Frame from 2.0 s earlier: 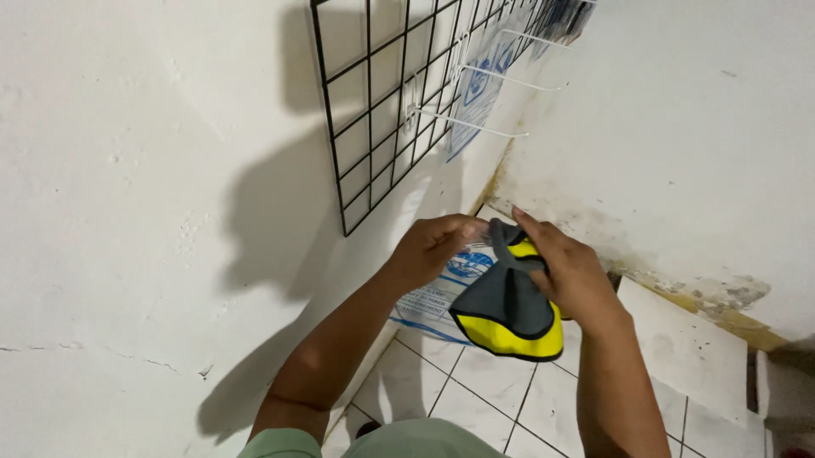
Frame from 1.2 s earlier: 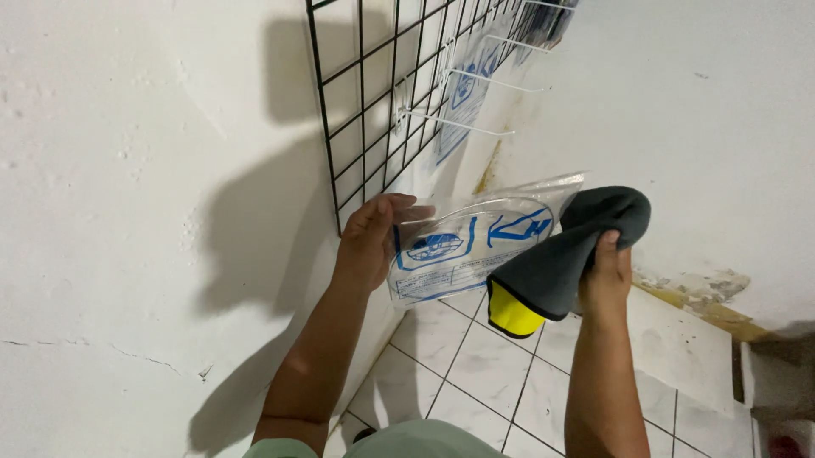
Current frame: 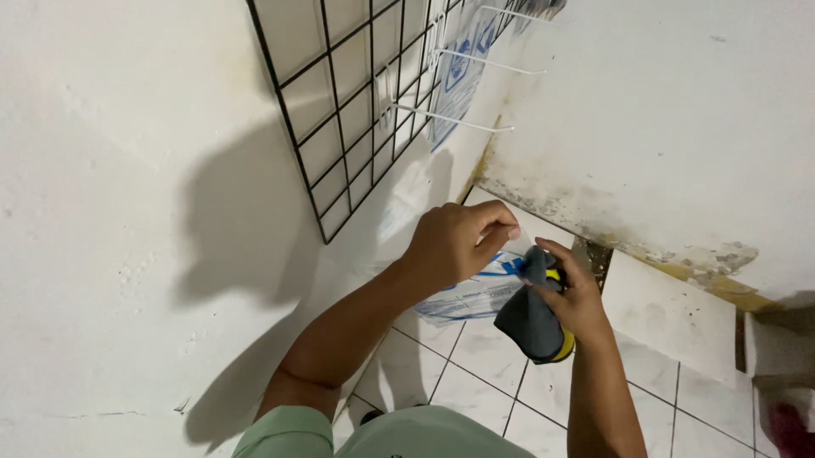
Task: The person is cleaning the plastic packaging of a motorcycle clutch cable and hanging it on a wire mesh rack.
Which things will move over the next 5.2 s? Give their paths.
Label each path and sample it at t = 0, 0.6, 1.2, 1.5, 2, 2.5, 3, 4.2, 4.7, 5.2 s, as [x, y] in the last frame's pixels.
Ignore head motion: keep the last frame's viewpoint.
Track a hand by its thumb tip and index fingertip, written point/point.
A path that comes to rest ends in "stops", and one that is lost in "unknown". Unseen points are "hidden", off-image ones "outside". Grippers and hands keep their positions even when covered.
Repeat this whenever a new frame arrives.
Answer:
gray and yellow cleaning cloth: [535, 313] [554, 315] [554, 128] [481, 53] [475, 115] [520, 86] stops
clutch cable in clear blue-printed bag: [478, 282] [468, 271] [423, 301] [424, 316] [424, 321] [458, 285] [497, 284] [524, 265] [568, 234] [645, 171]
left hand: [509, 235]/[509, 236] [453, 221]/[456, 224] [411, 278]/[417, 270] [416, 287]/[419, 283] [419, 295]/[419, 292] [463, 254]/[467, 252] [427, 239]/[424, 206] [467, 220]/[467, 212] [505, 192]/[506, 182] [594, 123]/[597, 116]
right hand: [530, 285]/[540, 243] [556, 294]/[558, 265] [579, 86]/[595, 64] outside [516, 82]/[506, 104] [508, 248]/[505, 216] [561, 270]/[557, 263] [612, 270]/[610, 261] [667, 228]/[659, 225] [763, 171]/[749, 169]

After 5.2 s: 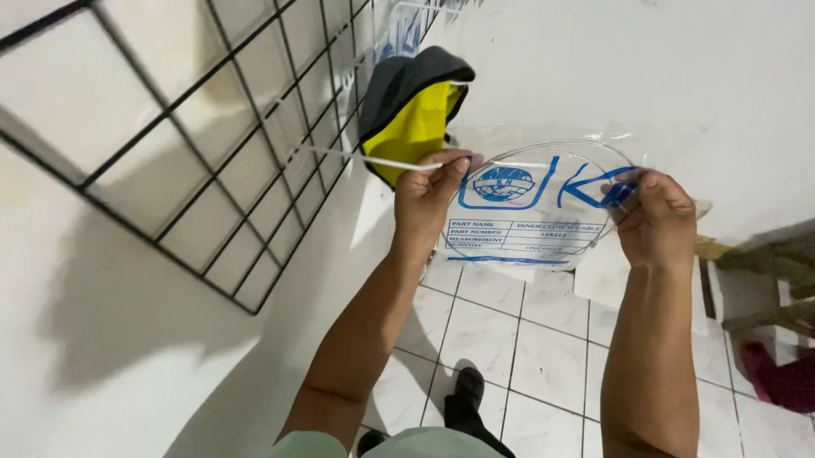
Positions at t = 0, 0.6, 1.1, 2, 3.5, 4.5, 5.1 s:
clutch cable in clear blue-printed bag: [535, 201] [534, 108] [515, 43] outside outside outside outside
left hand: [465, 166]/[469, 156] [514, 37]/[512, 29] outside outside outside outside [487, 61]/[491, 52]
right hand: [651, 176]/[638, 176] [661, 31]/[649, 38] outside outside outside outside outside

